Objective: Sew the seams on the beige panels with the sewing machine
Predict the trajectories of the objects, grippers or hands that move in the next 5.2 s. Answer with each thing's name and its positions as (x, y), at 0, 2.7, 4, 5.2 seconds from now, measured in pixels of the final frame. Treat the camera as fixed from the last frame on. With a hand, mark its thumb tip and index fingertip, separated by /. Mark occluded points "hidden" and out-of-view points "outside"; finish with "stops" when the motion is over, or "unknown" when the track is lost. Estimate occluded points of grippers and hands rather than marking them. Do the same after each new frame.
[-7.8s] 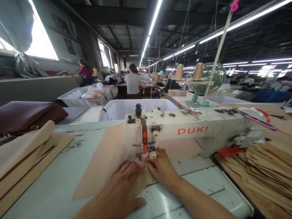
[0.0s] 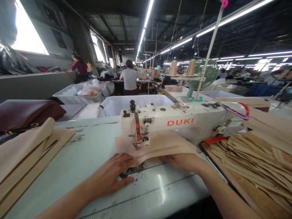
beige fabric panel with zipper: (157, 147) (154, 143) (157, 141) (172, 194)
left hand: (132, 178)/(137, 160) (137, 175)/(139, 154) (135, 173)/(139, 152) outside
right hand: (163, 154)/(163, 155) (157, 151)/(158, 152) (144, 153)/(140, 152) outside

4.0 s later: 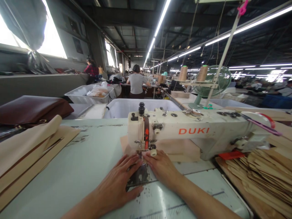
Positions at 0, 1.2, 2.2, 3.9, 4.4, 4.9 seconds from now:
beige fabric panel with zipper: (163, 150) outside outside (173, 188) (170, 180) (168, 173)
left hand: (137, 187)/(144, 161) outside outside (142, 218)/(145, 176) (142, 203)/(146, 174) (138, 181)/(144, 165)
right hand: (148, 162)/(144, 161) outside outside unknown

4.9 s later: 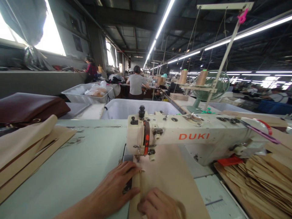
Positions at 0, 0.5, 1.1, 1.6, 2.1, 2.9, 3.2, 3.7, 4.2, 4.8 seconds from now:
beige fabric panel with zipper: (167, 179) (164, 183) (167, 192) (164, 174) (161, 161) (159, 159) (158, 160) (159, 159) (160, 158) (154, 190)
left hand: (136, 188)/(142, 170) (131, 211)/(142, 192) outside/(145, 206) outside/(145, 193) (136, 200)/(143, 172) (137, 194)/(143, 165) (138, 195)/(142, 165) (143, 196)/(142, 165) (142, 196)/(143, 166) (134, 182)/(138, 171)

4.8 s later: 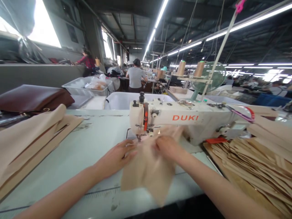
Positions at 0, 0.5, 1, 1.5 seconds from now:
beige fabric panel with zipper: (153, 159) (165, 167) (166, 160) (166, 159)
left hand: (136, 152)/(140, 147) (138, 166)/(142, 146) (135, 164)/(139, 144) (135, 162)/(140, 144)
right hand: (153, 143)/(155, 143) (146, 150)/(144, 140) (145, 149)/(142, 139) (145, 147)/(143, 139)

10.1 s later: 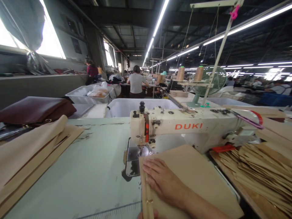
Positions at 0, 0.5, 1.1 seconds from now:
beige fabric panel with zipper: (185, 186) (180, 180) (180, 182)
large beige panel with slit: (27, 152) (27, 152) outside

